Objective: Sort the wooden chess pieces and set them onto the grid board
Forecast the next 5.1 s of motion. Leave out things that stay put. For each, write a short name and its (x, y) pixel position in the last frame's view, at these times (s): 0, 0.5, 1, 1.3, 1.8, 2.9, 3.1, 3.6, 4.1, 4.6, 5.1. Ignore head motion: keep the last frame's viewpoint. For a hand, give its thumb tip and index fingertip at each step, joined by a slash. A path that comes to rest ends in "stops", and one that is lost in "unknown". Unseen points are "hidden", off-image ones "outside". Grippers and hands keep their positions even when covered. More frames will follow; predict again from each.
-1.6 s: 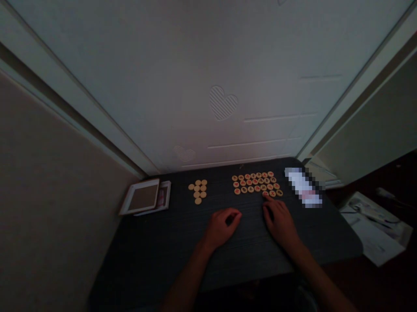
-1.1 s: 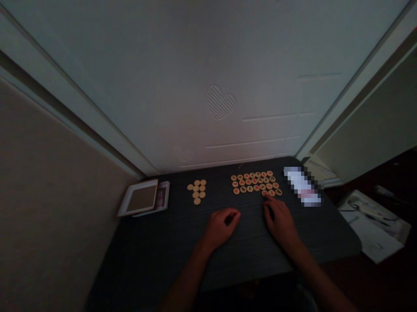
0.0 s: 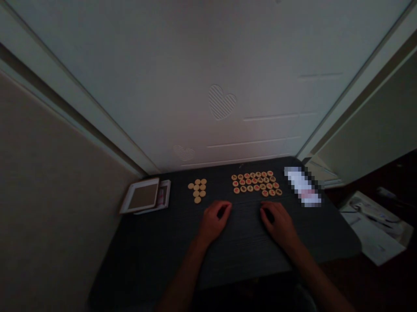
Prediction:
round wooden chess piece: (197, 199) (197, 200) (233, 212) (239, 216) (241, 216) stops
left hand: (229, 208)/(231, 206) (201, 200)/(197, 198) (235, 216)/(237, 212) (239, 219)/(242, 214) (242, 219)/(242, 216) (242, 220)/(245, 213) (243, 220)/(244, 213) (241, 218)/(244, 213) (241, 217)/(242, 216) stops
right hand: (263, 212)/(260, 209) (262, 214)/(260, 212) (257, 216)/(253, 211) (247, 221)/(240, 215) (245, 222)/(241, 217) (247, 218)/(246, 215) (247, 218)/(246, 212) (245, 220)/(244, 215) (246, 219)/(243, 217) (245, 220)/(243, 218) (246, 222)/(242, 215)

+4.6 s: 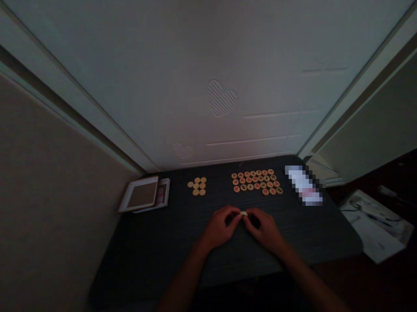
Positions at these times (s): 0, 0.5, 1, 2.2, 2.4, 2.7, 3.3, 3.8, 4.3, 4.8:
round wooden chess piece: (243, 213) (244, 214) (243, 218) (250, 205) (255, 202) (258, 201) (258, 199) (258, 194) stops
right hand: (245, 219)/(243, 216) (246, 221)/(243, 214) (244, 224)/(240, 220) (252, 211)/(250, 203) (257, 210)/(254, 203) (261, 208)/(257, 202) (261, 211)/(255, 208) stops

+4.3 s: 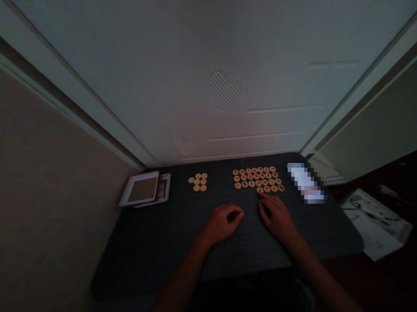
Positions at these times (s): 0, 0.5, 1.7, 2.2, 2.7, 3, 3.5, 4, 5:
round wooden chess piece: (192, 180) (192, 180) (192, 180) (192, 180) hidden hidden hidden (235, 210) (244, 208)
round wooden chess piece: (203, 188) (203, 188) (203, 188) (203, 188) (207, 188) (212, 193) stops
round wooden chess piece: (205, 176) (205, 176) (205, 176) (205, 176) (211, 179) stops
round wooden chess piece: (203, 182) (203, 182) (203, 182) (203, 182) (208, 182) (213, 186) stops
left hand: (242, 215)/(243, 216) (242, 215)/(243, 216) (242, 215)/(243, 216) (222, 198)/(224, 194) (217, 187)/(210, 173) (218, 192)/(213, 177) (198, 202)/(202, 192) (234, 212)/(239, 207) (245, 214)/(248, 206)
right hand: (261, 207)/(258, 206) (262, 207)/(258, 205) (265, 204)/(263, 201) (263, 207)/(260, 203) (263, 208)/(259, 205) (263, 209)/(259, 205) (263, 208)/(259, 206) (262, 210)/(257, 207) (249, 211)/(244, 209)

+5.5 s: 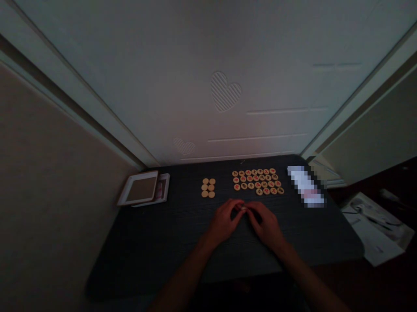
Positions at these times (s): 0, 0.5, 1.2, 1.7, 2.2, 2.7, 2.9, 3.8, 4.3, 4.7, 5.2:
round wooden chess piece: (243, 208) (246, 209) (245, 208) (247, 208) (246, 207) (246, 207) (246, 207) (246, 209) (243, 205) (251, 195) (252, 194)
left hand: (244, 211)/(245, 205) (244, 212)/(247, 208) (245, 212)/(246, 208) (245, 213)/(248, 208) (245, 213)/(246, 208) (246, 212)/(246, 209) (245, 212)/(246, 208) (247, 214)/(247, 207) (243, 211)/(244, 205) (239, 209)/(242, 204) (229, 203)/(231, 201)
right hand: (249, 213)/(244, 208) (249, 212)/(249, 212) (248, 214)/(247, 209) (249, 212)/(249, 210) (250, 212)/(249, 208) (250, 214)/(249, 207) (248, 214)/(248, 207) (250, 210)/(248, 208) (249, 214)/(243, 208) (252, 210)/(249, 197) (255, 210)/(251, 202)

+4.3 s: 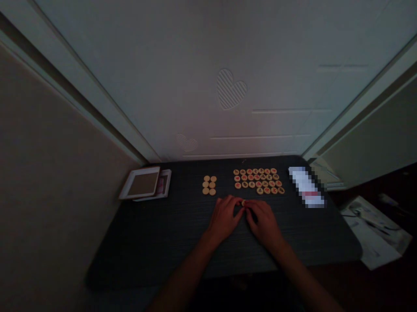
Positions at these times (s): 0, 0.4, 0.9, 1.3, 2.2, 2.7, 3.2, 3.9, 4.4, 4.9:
round wooden chess piece: (244, 203) (251, 193) stops
round wooden chess piece: (212, 192) (212, 192) (212, 192) (219, 195) (241, 211) (244, 211) (245, 211) (244, 209) (243, 208) (244, 197)
left hand: (243, 209)/(244, 203) (240, 207)/(243, 202) (229, 201)/(232, 199) (219, 200)/(218, 195) (241, 214)/(246, 209) (245, 214)/(245, 211) (244, 217)/(246, 210) (245, 216)/(246, 206) (243, 213)/(246, 206) (236, 207)/(240, 205)
right hand: (249, 212)/(243, 206) (252, 209)/(249, 195) (255, 209)/(251, 200) (254, 211)/(249, 208) (249, 217)/(243, 210) (247, 218)/(244, 212) (248, 216)/(245, 211) (251, 214)/(247, 209) (248, 215)/(243, 211) (247, 213)/(242, 198)

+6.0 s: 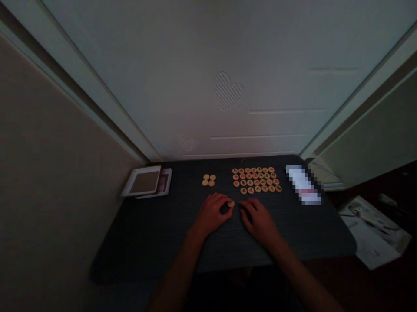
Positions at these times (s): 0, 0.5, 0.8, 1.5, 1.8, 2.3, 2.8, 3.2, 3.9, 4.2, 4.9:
round wooden chess piece: (231, 205) (240, 208) (240, 208) (240, 205) (240, 205) (240, 205) (240, 205) (239, 204) (234, 194) (235, 192) (237, 190)
left hand: (230, 207)/(232, 204) (240, 208)/(242, 207) (241, 209)/(243, 206) (240, 209)/(242, 204) (240, 209)/(242, 203) (240, 209)/(241, 202) (241, 210)/(242, 204) (239, 209)/(241, 203) (234, 199)/(234, 194) (233, 197)/(236, 194) (232, 198)/(238, 192)

